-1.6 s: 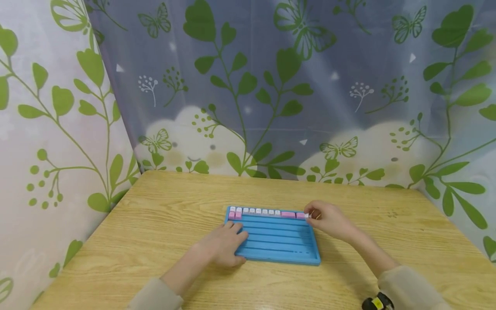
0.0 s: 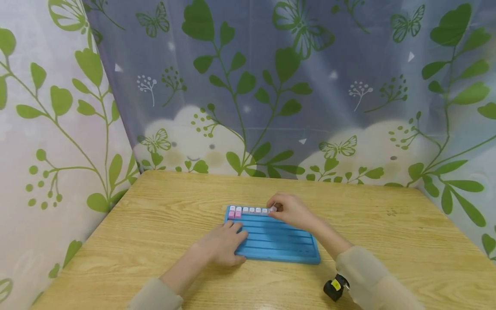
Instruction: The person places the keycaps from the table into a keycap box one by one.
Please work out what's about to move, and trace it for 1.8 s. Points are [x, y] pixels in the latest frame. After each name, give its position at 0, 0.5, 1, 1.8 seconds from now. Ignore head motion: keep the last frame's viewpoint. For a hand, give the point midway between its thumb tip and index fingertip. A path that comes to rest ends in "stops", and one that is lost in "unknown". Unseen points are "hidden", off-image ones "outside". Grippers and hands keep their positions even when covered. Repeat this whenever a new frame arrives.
small pink keycap: [273, 209] [261, 207] [253, 211] [244, 213]
right hand: [266, 208] [254, 207] [250, 209] [243, 211]

